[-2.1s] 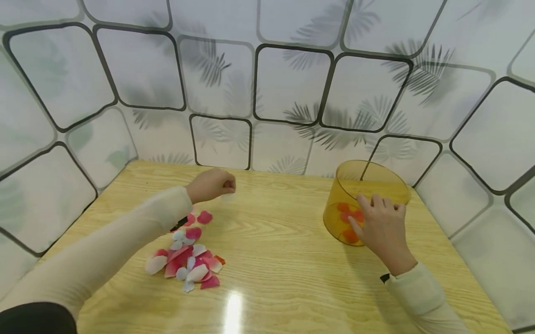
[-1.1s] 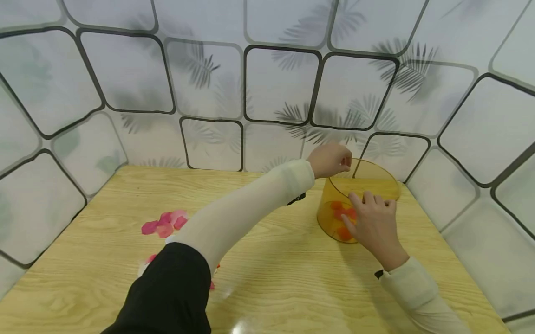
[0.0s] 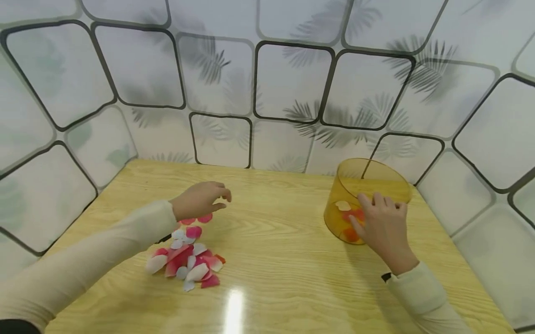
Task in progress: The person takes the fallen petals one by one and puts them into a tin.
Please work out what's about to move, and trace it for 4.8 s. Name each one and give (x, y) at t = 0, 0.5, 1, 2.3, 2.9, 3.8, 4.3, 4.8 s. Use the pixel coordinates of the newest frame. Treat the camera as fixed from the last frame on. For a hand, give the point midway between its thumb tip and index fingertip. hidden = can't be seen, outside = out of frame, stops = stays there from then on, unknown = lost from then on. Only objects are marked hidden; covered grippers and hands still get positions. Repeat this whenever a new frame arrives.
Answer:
dark pink petal: (205, 218) (206, 215) (206, 214) (345, 163) hidden hidden hidden hidden
left hand: (229, 206) (208, 217) (205, 213) (340, 165) (349, 174) (210, 198) (186, 210) (191, 216)

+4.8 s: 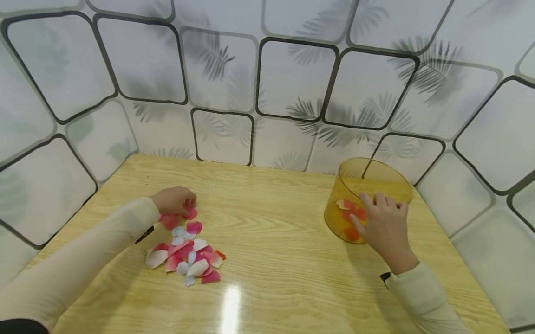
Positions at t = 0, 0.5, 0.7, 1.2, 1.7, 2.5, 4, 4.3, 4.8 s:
rose pink petal: (191, 212) (192, 209) (206, 196) (315, 166) (366, 177) hidden hidden hidden hidden
left hand: (192, 212) (191, 210) (206, 198) (311, 170) (363, 179) (297, 184) (192, 202) (192, 203) (192, 207)

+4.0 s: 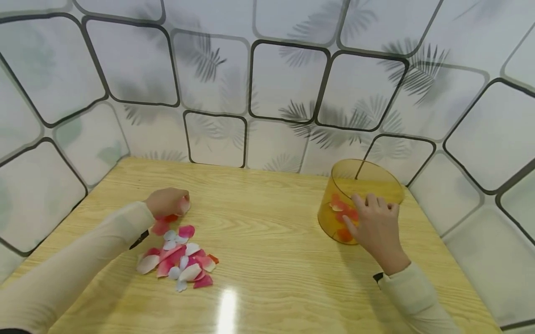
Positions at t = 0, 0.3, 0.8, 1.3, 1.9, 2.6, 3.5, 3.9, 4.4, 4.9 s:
pale pink petal: (184, 206) (181, 207) (182, 208) (193, 193) (274, 163) (348, 165) (328, 214) stops
left hand: (185, 205) (184, 206) (184, 210) (195, 196) (278, 167) (350, 170) (297, 187) (230, 203) (169, 210) (165, 216)

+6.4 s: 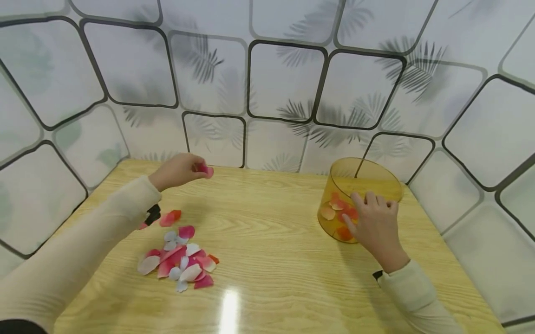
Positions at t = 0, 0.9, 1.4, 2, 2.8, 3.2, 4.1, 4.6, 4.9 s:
magenta petal: (206, 172) (344, 172) hidden hidden hidden hidden hidden hidden hidden
coral pink petal: (166, 220) (166, 220) (166, 220) (166, 220) (166, 220) (167, 216) (183, 187) (282, 160) (326, 157)
left hand: (207, 177) (341, 176) (341, 181) (278, 191) (168, 218) (172, 221) (189, 194) (284, 167) (327, 165)

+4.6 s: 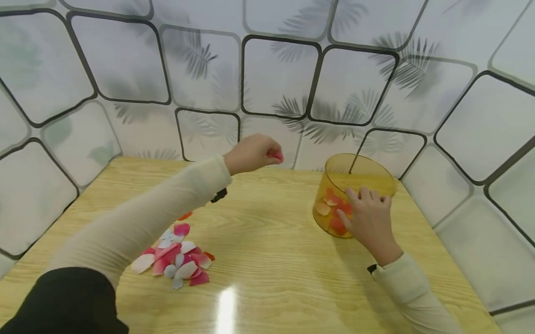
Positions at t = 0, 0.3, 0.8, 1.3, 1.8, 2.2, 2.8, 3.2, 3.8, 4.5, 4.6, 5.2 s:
coral pink petal: (276, 156) (320, 153) (345, 161) hidden hidden hidden hidden hidden hidden hidden hidden hidden
red petal: (185, 216) (185, 216) (185, 216) (185, 216) (185, 216) (185, 216) (185, 211) (184, 210) (186, 205) (278, 168) (294, 166) (341, 161)
left hand: (279, 163) (321, 161) (348, 169) (338, 165) (291, 184) (211, 192) (188, 214) (188, 214) (187, 211) (277, 174) (291, 173) (339, 168)

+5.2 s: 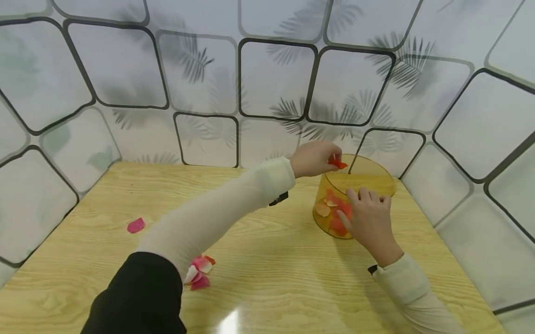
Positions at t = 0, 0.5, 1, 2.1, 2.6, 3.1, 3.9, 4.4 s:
magenta petal: (135, 225) (135, 225) (135, 225) (135, 225) (138, 224) (137, 219) (195, 181) (304, 154)
left hand: (338, 169) (341, 170) (305, 175) (142, 226) (142, 228) (141, 224) (202, 190) (308, 163)

